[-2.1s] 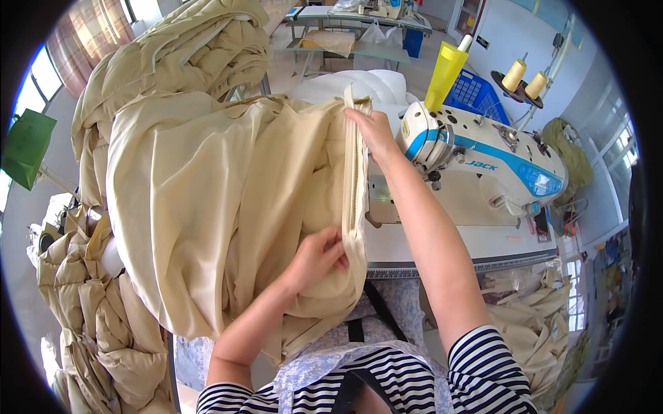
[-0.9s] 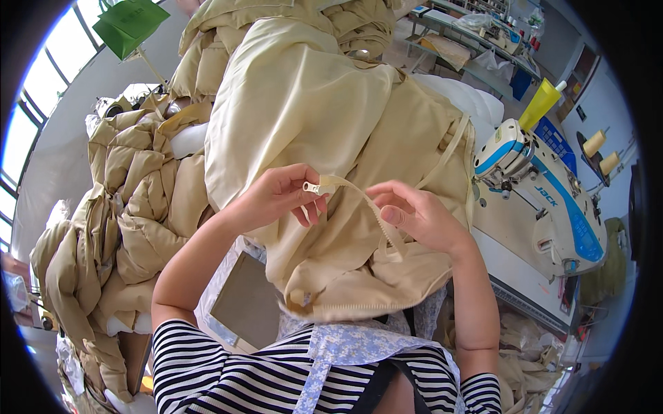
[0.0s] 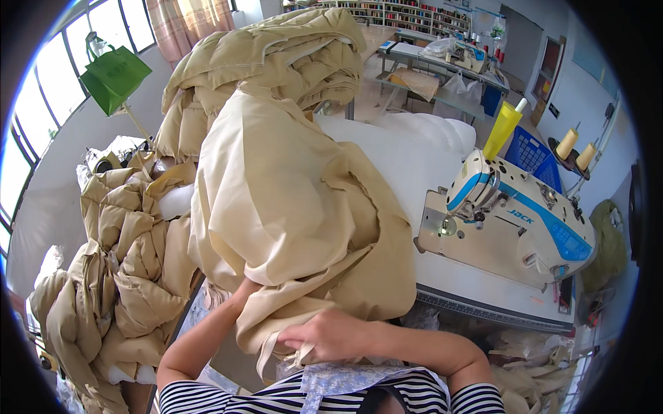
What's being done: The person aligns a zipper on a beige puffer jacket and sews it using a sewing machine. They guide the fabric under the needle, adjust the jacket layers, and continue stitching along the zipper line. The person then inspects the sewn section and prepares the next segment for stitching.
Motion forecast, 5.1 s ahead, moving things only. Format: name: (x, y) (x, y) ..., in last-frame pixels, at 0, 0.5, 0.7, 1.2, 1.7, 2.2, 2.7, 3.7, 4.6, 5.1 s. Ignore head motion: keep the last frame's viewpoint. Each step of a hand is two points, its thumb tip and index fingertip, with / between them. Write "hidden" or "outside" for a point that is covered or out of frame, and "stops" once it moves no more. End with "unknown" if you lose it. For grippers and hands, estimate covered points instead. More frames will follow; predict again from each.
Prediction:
beige puffer jacket with satin lining: (300, 217) (300, 248) (253, 204) (273, 189) (270, 204) (257, 201) (269, 204) (316, 228) stops
long beige zipper tape with sliders: (271, 350) (360, 310) (333, 341) (357, 276) (290, 339) (402, 288) (349, 285) (393, 296) (411, 309) (405, 328)
left hand: (288, 277)/(285, 262) (222, 320)/(226, 304) (129, 213)/(132, 192) (165, 106)/(172, 90) (405, 157)/(397, 131) (367, 117)/(375, 114) (254, 22)/(257, 20) (408, 226)/(410, 213) (425, 197)/(421, 198) (428, 193)/(424, 193)
right hand: (293, 345)/(277, 337) (345, 185)/(341, 185) (362, 106)/(361, 100) (279, 307)/(288, 297) (287, 342)/(288, 336) (412, 238)/(406, 231) (324, 217)/(329, 217) (399, 287)/(397, 274) (391, 306)/(386, 310) (383, 332)/(380, 333)

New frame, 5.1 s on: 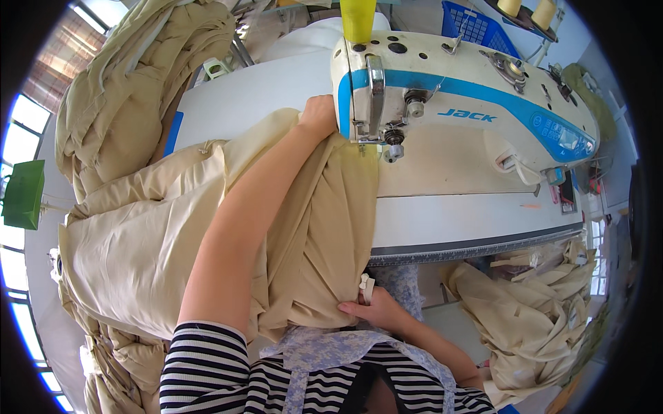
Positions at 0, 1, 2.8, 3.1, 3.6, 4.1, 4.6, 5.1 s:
beige puffer jacket with satin lining: (212, 233) (218, 268) (218, 247) (217, 242) (222, 239) (221, 233) (223, 234) (231, 233)
long beige zipper tape with sliders: (367, 290) (400, 288) (359, 238) (357, 239) (352, 235) (354, 231) (355, 237) (355, 237)
left hand: (340, 112)/(337, 113) (324, 237)/(336, 215) (362, 157)/(356, 153) (362, 164)/(356, 159) (357, 158)/(351, 155) (359, 155)/(353, 150) (363, 169)/(363, 158) (364, 202)/(361, 163)
right hand: (339, 307)/(341, 303) (376, 294)/(362, 302) (352, 292)/(346, 296) (347, 298)/(347, 298) (343, 294)/(343, 295) (344, 291)/(347, 294) (343, 293)/(347, 296) (346, 289)/(352, 282)

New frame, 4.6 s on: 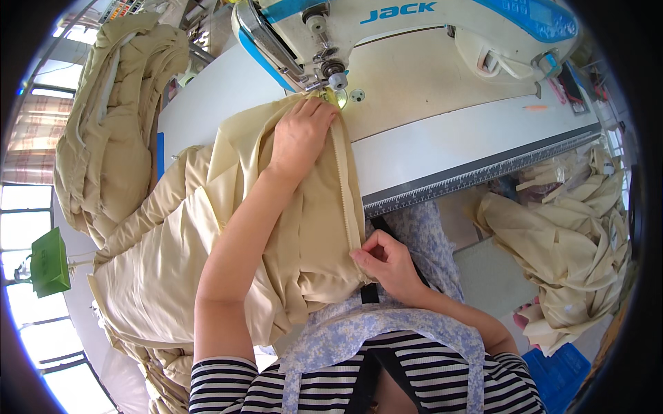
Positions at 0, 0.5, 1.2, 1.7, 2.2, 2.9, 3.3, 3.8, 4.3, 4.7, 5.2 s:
beige puffer jacket with satin lining: (212, 228) (220, 224) (221, 222) (216, 226) (226, 223) (215, 222) (211, 214) stops
long beige zipper tape with sliders: (348, 191) (348, 192) (352, 189) (354, 190) (355, 190) (358, 169) stops
left hand: (336, 119)/(332, 109) (347, 153)/(331, 114) (347, 153)/(336, 122) (349, 155)/(338, 120) (349, 154)/(338, 119) (357, 161)/(343, 124) (359, 162)/(343, 123) (357, 158)/(338, 120) (356, 156)/(336, 118) (355, 150)/(334, 114) (354, 148)/(339, 113)
right hand: (353, 255)/(360, 257) (355, 250)/(362, 241) (355, 254)/(363, 255) (359, 255)/(368, 254) (359, 256)/(367, 254) (342, 92)/(354, 89) (344, 96)/(348, 80) (347, 96)/(349, 78) (348, 98)/(349, 76) (345, 93)/(347, 78) (343, 85)/(347, 71)

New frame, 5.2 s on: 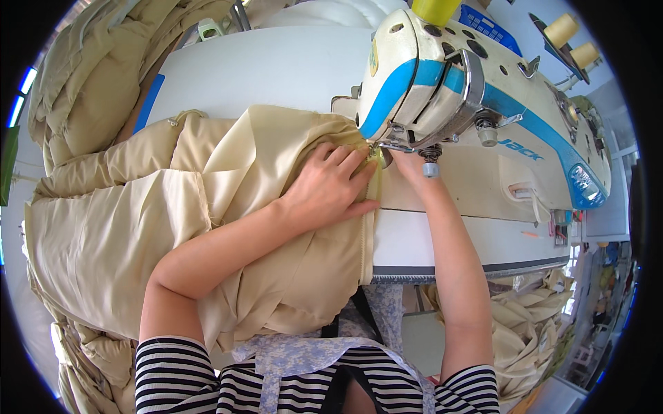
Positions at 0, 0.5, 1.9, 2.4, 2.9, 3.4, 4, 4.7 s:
beige puffer jacket with satin lining: (202, 217) (203, 231) (201, 229) (209, 228) (205, 222) (208, 218) (219, 217) (206, 204)
long beige zipper tape with sliders: (368, 228) (363, 228) (296, 206) (336, 234) (342, 235) (341, 238) (351, 244) (364, 223)
left hand: (370, 203)/(373, 163) (363, 200)/(372, 165) (293, 154)/(315, 163) (354, 204)/(362, 198) (350, 211)/(356, 203) (346, 211)/(362, 200) (343, 235)/(351, 223) (355, 200)/(361, 187)
right hand: (382, 131)/(392, 118) (352, 288)/(354, 279) (334, 224)/(336, 221) (345, 277)/(340, 271) (350, 276)/(342, 266) (340, 283)/(335, 276) (342, 293)/(338, 283) (356, 254)/(346, 243)

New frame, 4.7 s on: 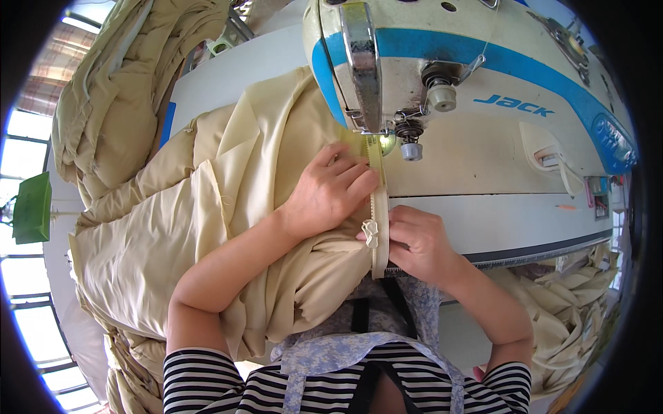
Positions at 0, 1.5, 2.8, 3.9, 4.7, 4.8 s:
beige puffer jacket with satin lining: (223, 212) (211, 236) (205, 222) (230, 201) (219, 185) (217, 185)
long beige zipper tape with sliders: (379, 212) (333, 244) (370, 261) (401, 234) (380, 216) (386, 217)
left hand: (369, 190)/(371, 175) (201, 342)/(229, 354) (349, 232)/(370, 201) (365, 213)/(377, 202) (364, 185)/(384, 172) (361, 191)/(383, 178)
right hand: (374, 245)/(359, 235) (317, 304)/(284, 303) (348, 327)/(343, 318) (368, 304)/(351, 299) (378, 263)/(364, 253) (394, 248)/(387, 235)

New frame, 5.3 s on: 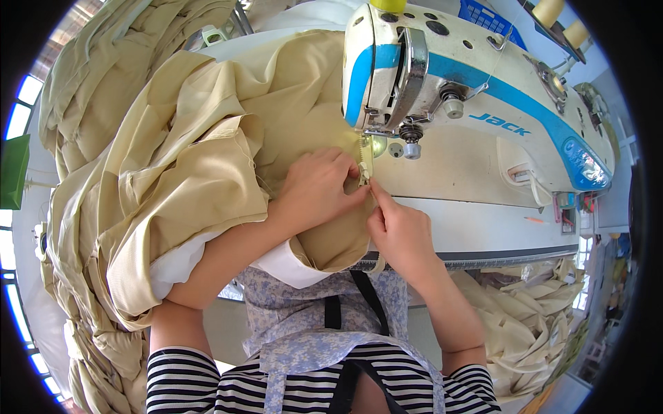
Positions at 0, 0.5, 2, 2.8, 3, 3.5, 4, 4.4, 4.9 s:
beige puffer jacket with satin lining: (207, 176) (206, 182) (200, 186) (196, 182) (200, 181) (200, 181) (212, 182) (219, 171) (223, 167)
long beige zipper tape with sliders: (367, 191) (368, 188) (369, 186) (368, 180) (368, 181) (370, 175) (360, 213) (359, 210) (359, 208)
left hand: (357, 185)/(349, 174) (355, 177)/(346, 177) (353, 140)/(343, 141) (353, 136)/(343, 133) (357, 149)/(345, 147) (348, 134)/(344, 125) (345, 202)/(358, 186) (344, 209)/(351, 197) (346, 207)/(353, 199)
right hand: (375, 215)/(374, 182) (368, 217)/(372, 183) (371, 216)/(368, 183) (371, 216)/(368, 184) (372, 216)/(368, 184) (374, 223)/(370, 189) (372, 245)/(367, 230) (364, 268)/(356, 260) (361, 269)/(354, 259)

